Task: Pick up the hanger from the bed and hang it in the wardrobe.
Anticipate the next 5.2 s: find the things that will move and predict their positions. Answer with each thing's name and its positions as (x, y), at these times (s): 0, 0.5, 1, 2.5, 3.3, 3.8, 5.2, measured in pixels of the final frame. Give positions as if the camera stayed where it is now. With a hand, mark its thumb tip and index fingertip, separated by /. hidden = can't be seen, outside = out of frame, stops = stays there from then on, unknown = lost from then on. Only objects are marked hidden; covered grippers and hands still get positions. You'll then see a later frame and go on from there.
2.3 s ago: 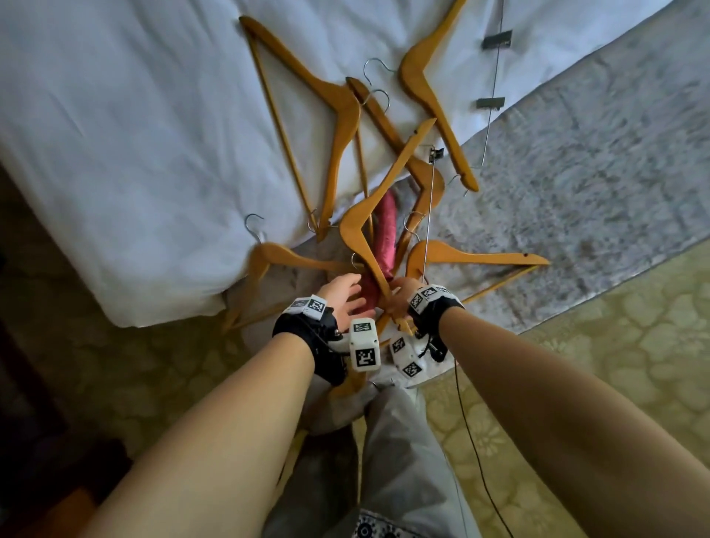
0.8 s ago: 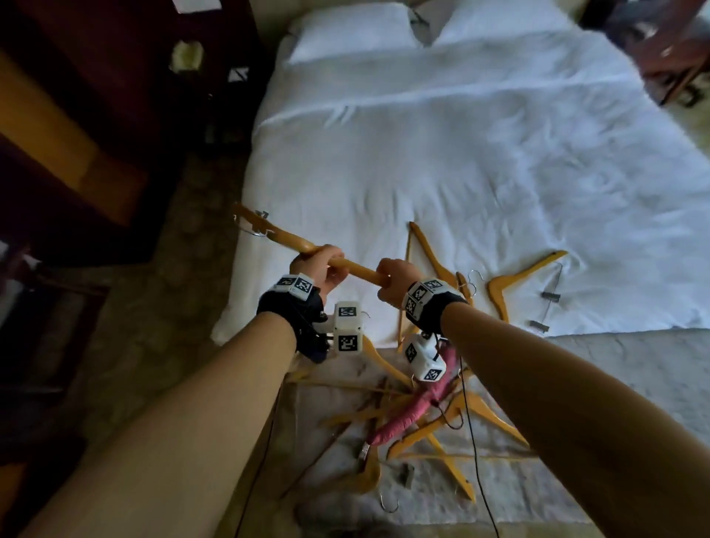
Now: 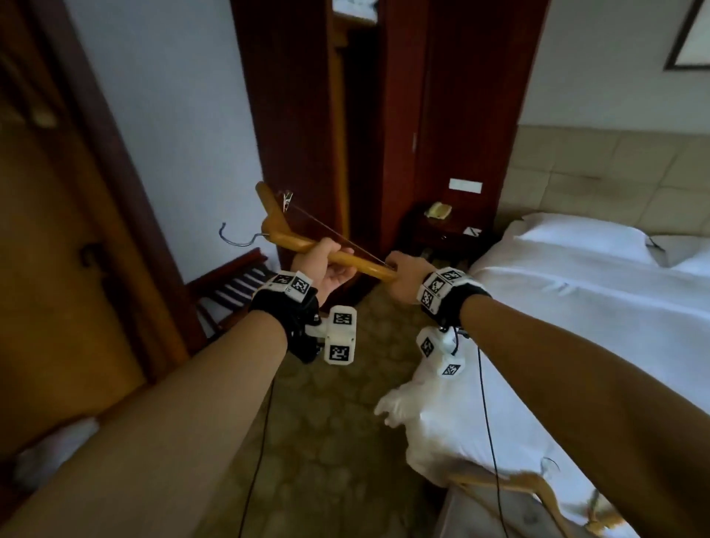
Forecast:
wooden hanger with metal clips: (302, 242) outside outside outside outside outside outside
left hand: (339, 248)/(340, 250) (85, 177)/(96, 186) outside outside outside outside outside
right hand: (389, 287)/(384, 268) (192, 212)/(177, 198) (35, 164)/(9, 156) outside outside outside (24, 169)/(13, 178)

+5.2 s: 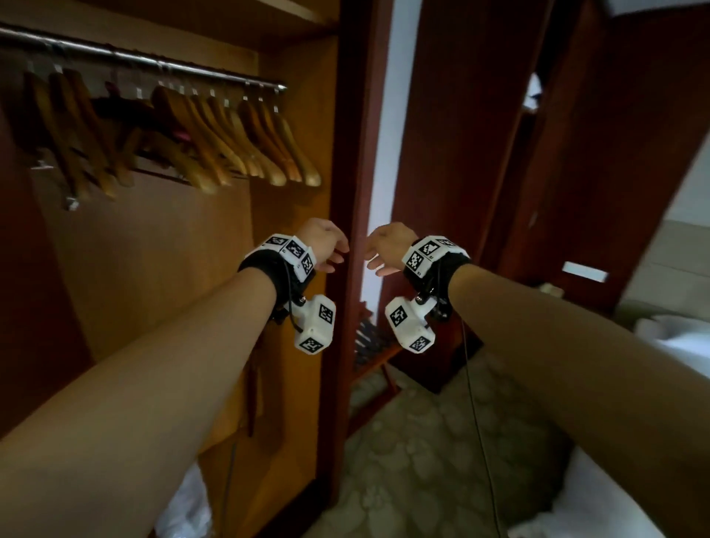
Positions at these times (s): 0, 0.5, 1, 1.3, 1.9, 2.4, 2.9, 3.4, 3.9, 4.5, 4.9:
left hand: (337, 238)/(348, 245) (574, 323)/(579, 328) outside outside outside outside outside outside outside outside outside
right hand: (372, 243)/(363, 251) (633, 346)/(617, 346) outside outside outside outside outside outside outside outside outside

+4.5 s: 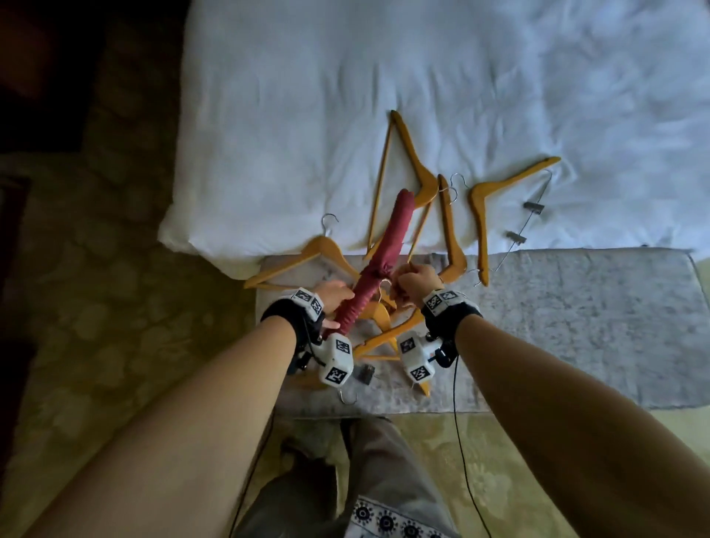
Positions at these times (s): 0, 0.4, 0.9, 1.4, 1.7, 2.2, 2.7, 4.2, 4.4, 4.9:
pink padded hanger: (378, 267) (175, 242) hidden hidden hidden hidden hidden hidden hidden hidden
left hand: (351, 296)/(353, 297) (190, 298)/(171, 289) unknown
right hand: (408, 288)/(395, 286) (199, 268)/(186, 289) unknown

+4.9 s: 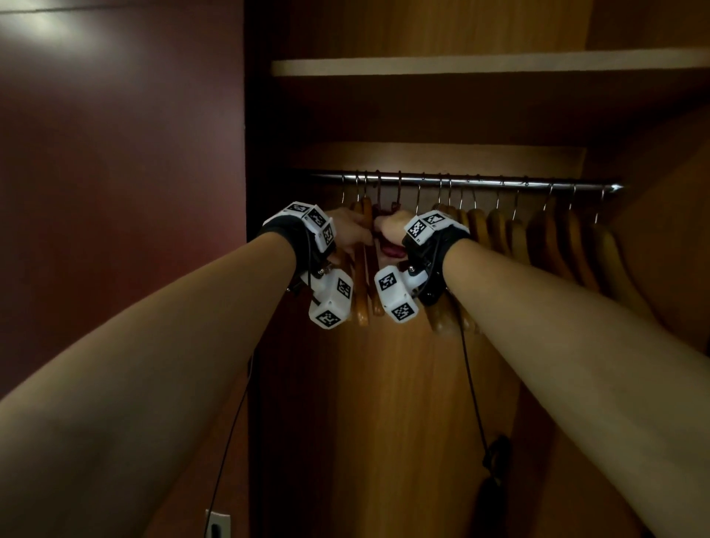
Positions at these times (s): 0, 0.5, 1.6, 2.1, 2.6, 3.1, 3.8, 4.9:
pink padded hanger: (380, 225) (372, 237) stops
left hand: (372, 240)/(374, 231) (357, 234)/(364, 228) unknown
right hand: (375, 217)/(381, 235) (377, 242)/(390, 257) unknown

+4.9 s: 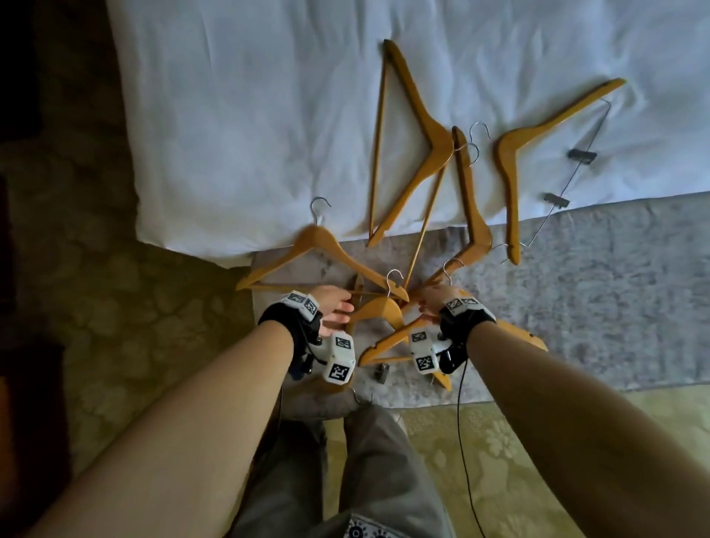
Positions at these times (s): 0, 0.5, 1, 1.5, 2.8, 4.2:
wooden hanger with crossbar: (449, 322) (452, 306) (431, 280) (285, 213) hidden hidden
left hand: (350, 296)/(353, 303) (385, 323)/(382, 327) (361, 317)/(360, 313) (235, 291)/(241, 285) unknown
right hand: (423, 297)/(419, 301) (421, 308)/(416, 318) (398, 284)/(400, 298) (260, 243)/(267, 234) unknown

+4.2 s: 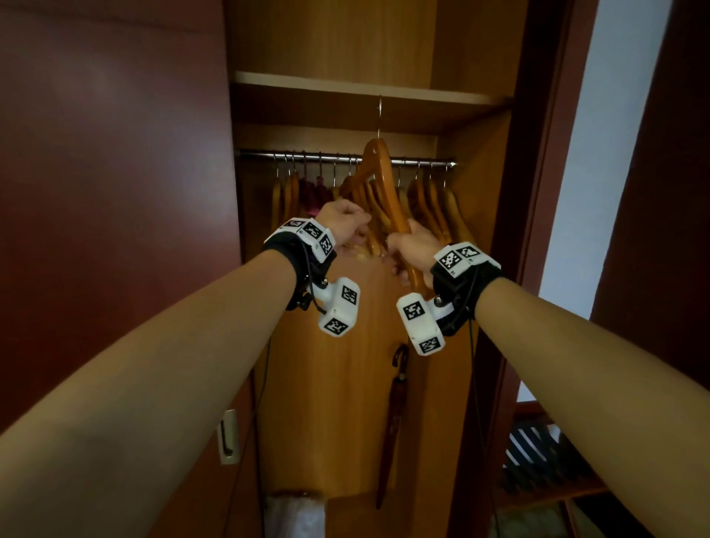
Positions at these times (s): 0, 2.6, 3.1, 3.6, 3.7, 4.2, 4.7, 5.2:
wooden hanger with crossbar: (383, 189) hidden (339, 207) (339, 207) (339, 207) hidden hidden hidden
left hand: (368, 214)/(368, 215) (349, 232)/(346, 226) (336, 230)/(333, 236) (396, 250)/(396, 252) (426, 265)/(428, 268) outside unknown

